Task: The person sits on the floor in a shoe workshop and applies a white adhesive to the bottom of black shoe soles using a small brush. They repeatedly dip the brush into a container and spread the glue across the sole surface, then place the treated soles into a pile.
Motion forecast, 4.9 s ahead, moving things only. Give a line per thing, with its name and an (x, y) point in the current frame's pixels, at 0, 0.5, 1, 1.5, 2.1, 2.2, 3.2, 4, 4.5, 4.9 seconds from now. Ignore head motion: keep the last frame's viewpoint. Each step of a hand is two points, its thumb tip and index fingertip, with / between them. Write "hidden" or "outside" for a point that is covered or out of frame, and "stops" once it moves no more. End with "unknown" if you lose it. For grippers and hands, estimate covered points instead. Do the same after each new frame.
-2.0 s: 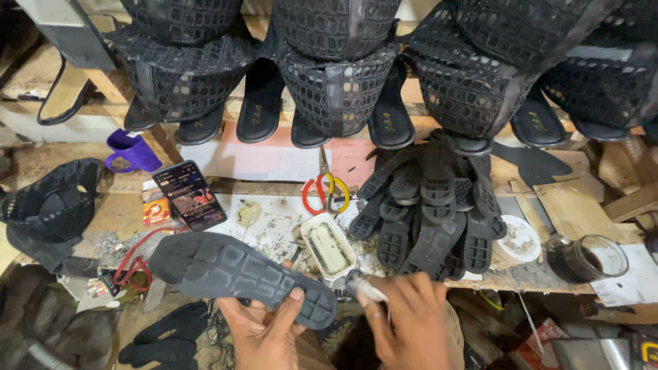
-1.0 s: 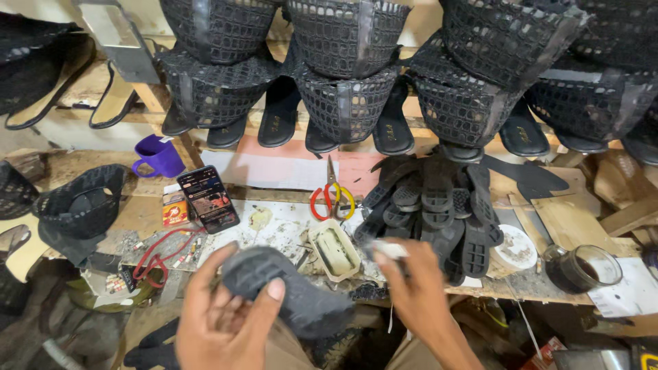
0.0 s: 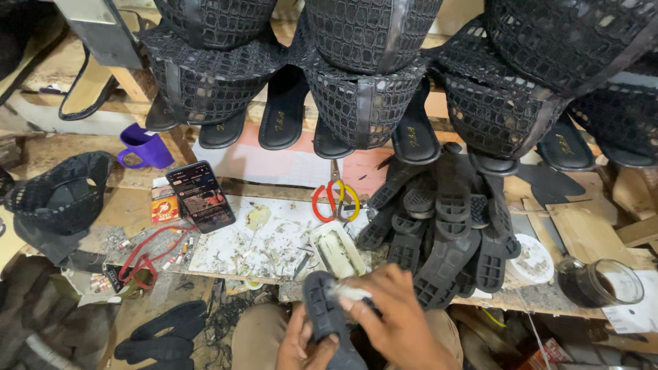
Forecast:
black rubber shoe sole: (334, 331) (343, 327) (333, 325) (324, 320) (334, 319) (325, 316) (307, 309) (306, 308) (303, 307) (301, 307)
small white glue brush: (350, 293) (344, 302) (355, 308) (347, 327) (347, 337) (372, 328) (368, 341) (364, 351) (354, 353) (385, 345)
left hand: (332, 339)/(316, 299) (342, 337)/(328, 293) (337, 332)/(321, 290) (291, 309)/(296, 280) (285, 300)/(311, 276) (265, 294)/(300, 274) (279, 315)/(310, 287) (271, 319)/(307, 285) (254, 321)/(282, 277) (233, 320)/(270, 271)
right hand: (352, 304)/(345, 283) (356, 318)/(344, 289) (357, 321)/(357, 295) (358, 336)/(349, 312) (364, 347)/(348, 324) (373, 336)/(364, 319) (377, 352)/(370, 324) (373, 359)/(355, 335) (370, 355)/(363, 330) (392, 343)/(391, 328)

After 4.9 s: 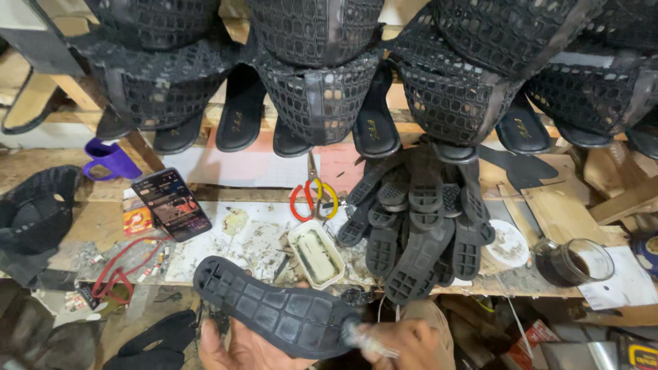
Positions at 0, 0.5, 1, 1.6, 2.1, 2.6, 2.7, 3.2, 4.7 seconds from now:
black rubber shoe sole: (276, 309) (279, 303) (323, 320) outside hidden hidden hidden hidden hidden
small white glue brush: (368, 340) (388, 322) (321, 332) (363, 286) (386, 300) (418, 169) (419, 169) (473, 307) (312, 297)
black rubber shoe sole: (425, 181) (425, 181) (425, 181) (425, 181) (425, 181) (442, 177) (440, 179) (411, 261) (317, 312)
left hand: (205, 328)/(242, 275) (244, 325)/(273, 278) (330, 335)/(325, 307) outside/(162, 353) unknown
right hand: (375, 337)/(373, 322) (375, 329)/(379, 314) (339, 324)/(325, 303) (364, 299)/(364, 279) (388, 314)/(388, 291) (409, 207)/(431, 162) (413, 199)/(433, 156) (439, 305)/(454, 267) (319, 309)/(309, 283)

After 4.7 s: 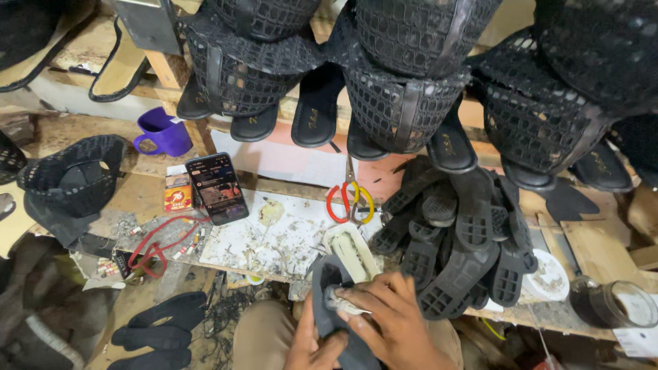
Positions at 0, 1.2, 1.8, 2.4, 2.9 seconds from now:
small white glue brush: (347, 302) (385, 309) (378, 333) (362, 333) (376, 327)
black rubber shoe sole: (339, 317) (355, 330) (341, 325) (357, 324) (347, 322)
left hand: (342, 336)/(327, 283) (357, 347)/(342, 288) (342, 336)/(332, 286) (357, 351)/(345, 294) (342, 338)/(329, 287)
right hand: (351, 315)/(345, 288) (386, 320)/(386, 295) (382, 341)/(375, 312) (378, 342)/(364, 312) (385, 340)/(377, 312)

